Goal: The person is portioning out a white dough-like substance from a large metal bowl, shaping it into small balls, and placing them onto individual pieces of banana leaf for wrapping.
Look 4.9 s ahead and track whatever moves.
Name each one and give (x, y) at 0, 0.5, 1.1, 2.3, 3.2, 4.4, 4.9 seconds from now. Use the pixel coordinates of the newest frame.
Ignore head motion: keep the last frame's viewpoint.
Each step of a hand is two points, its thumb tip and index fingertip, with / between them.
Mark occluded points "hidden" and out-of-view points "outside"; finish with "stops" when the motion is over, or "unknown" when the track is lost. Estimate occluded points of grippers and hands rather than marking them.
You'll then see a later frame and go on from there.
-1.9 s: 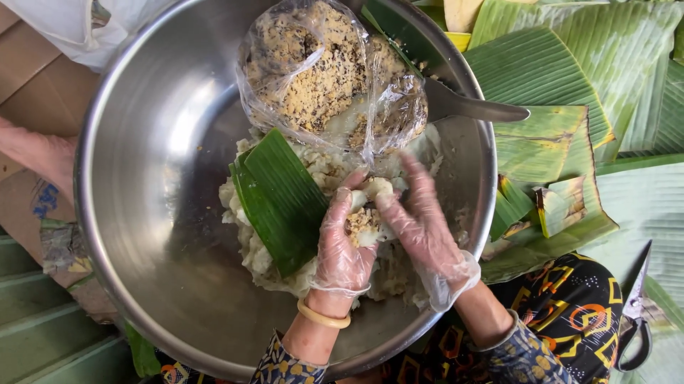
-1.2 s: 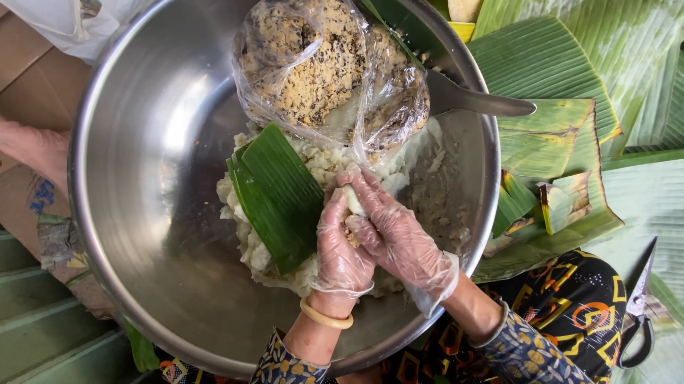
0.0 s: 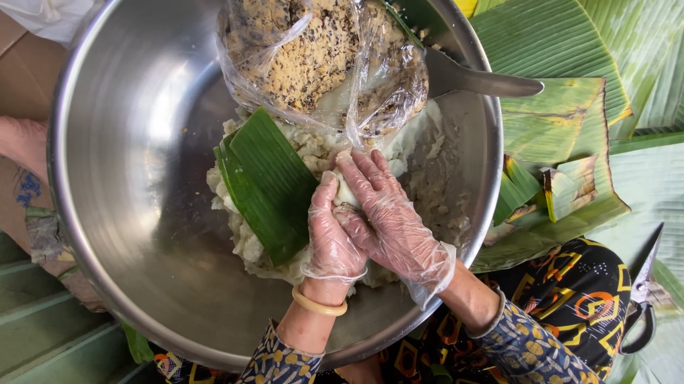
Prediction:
left hand: (329, 181)/(342, 163) (348, 177)/(352, 161) (348, 177)/(350, 160) (352, 174)/(357, 160) stops
right hand: (340, 221)/(337, 157) (348, 218)/(344, 160) (346, 215)/(345, 165) (351, 216)/(351, 174) (353, 214)/(353, 183) (350, 217)/(356, 171) (355, 217)/(358, 170)

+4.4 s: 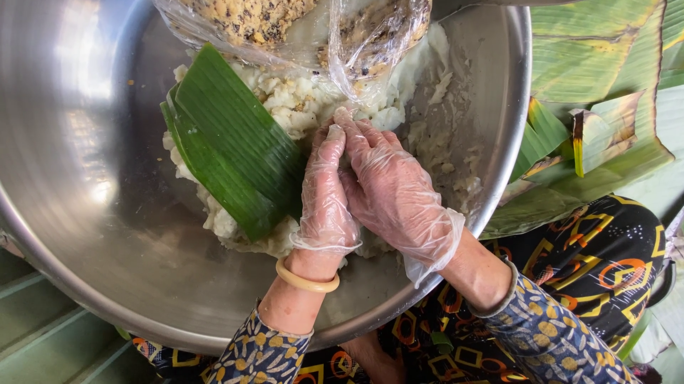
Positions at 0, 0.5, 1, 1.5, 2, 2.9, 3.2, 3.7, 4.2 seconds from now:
white dough ball: hidden hidden hidden hidden hidden (322, 144) (324, 144) (331, 154) (345, 147)
left hand: (339, 127)/(346, 113) (338, 124)/(345, 112) (339, 123)/(349, 110) (334, 135)/(354, 111) (332, 134)/(356, 111) (325, 158)/(309, 102) (299, 122)/(321, 89) (310, 136)/(315, 77) (344, 137)/(332, 84)
right hand: (335, 179)/(341, 122) (341, 179)/(343, 121) (342, 180)/(347, 120) (345, 169)/(346, 112) (341, 172)/(346, 111) (331, 185)/(327, 107) (335, 183)/(325, 115) (356, 183)/(329, 149) (351, 194)/(332, 92)

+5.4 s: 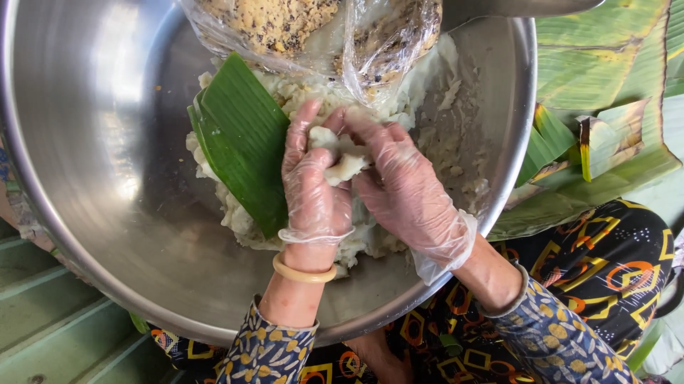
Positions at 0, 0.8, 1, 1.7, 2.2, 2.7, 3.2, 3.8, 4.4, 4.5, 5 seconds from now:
white dough ball: (341, 156) (353, 155) (354, 157) (359, 159) (349, 154) (313, 151) (290, 124) (315, 122) (332, 125) (332, 130) (327, 144)
left hand: (331, 153)/(312, 104) (344, 140)/(346, 110) (346, 141)/(346, 110) (354, 152)/(350, 109) (360, 152)/(335, 94) (294, 141)/(286, 92) (293, 115)/(270, 76) (302, 116)/(314, 78) (319, 118)/(324, 87) (313, 117)/(319, 91) (303, 106)/(319, 100)
right hand: (369, 185)/(342, 115) (371, 178)/(346, 128) (373, 175)/(346, 120) (377, 169)/(347, 120) (381, 162)/(358, 128) (348, 181)/(336, 159) (371, 148)/(350, 108) outside outside outside (345, 159)/(315, 133)

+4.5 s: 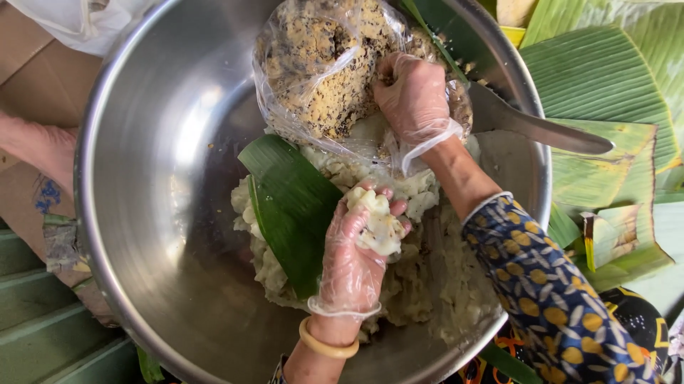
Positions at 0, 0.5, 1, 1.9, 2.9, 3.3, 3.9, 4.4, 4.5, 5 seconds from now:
white dough ball: (376, 221) (368, 230) (385, 227) (401, 225) (398, 260) (387, 261) (386, 249) (373, 245) (372, 251) (335, 256)
dark green banana leaf piece: (289, 208) (289, 208) (289, 208) (289, 208) (284, 218) (321, 219) (342, 216) (347, 207) (334, 205) (318, 194)
left hand: (362, 210)/(366, 184) (350, 195)/(362, 188) (372, 210)/(373, 202) (356, 244)/(360, 174) (288, 235)/(282, 220) (287, 197)/(271, 185) (363, 213)/(341, 199) (354, 205)/(336, 201) (348, 205)/(329, 200) (332, 209)/(333, 202)
right hand: (386, 84)/(378, 80) (385, 249)/(360, 222) (396, 221)/(413, 171) (405, 221)/(396, 183) (380, 242)/(372, 202) (364, 241)/(366, 237) (382, 226)/(377, 209) (359, 245)/(354, 218) (359, 252)/(353, 221) (344, 272)/(315, 217)

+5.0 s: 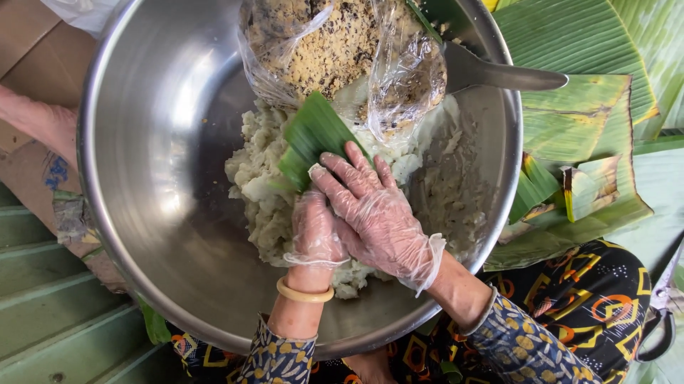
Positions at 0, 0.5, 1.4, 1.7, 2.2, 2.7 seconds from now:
white dough ball: (336, 209) (333, 205) (326, 194) stops
dark green banana leaf piece: (318, 151) (313, 148) (310, 140) (310, 139) (313, 142) (315, 138)
left hand: (331, 164)/(333, 161) (312, 171)/(327, 164) (310, 157)/(318, 153) (316, 164)/(324, 149) (319, 159)/(328, 151) (323, 159)/(332, 149)

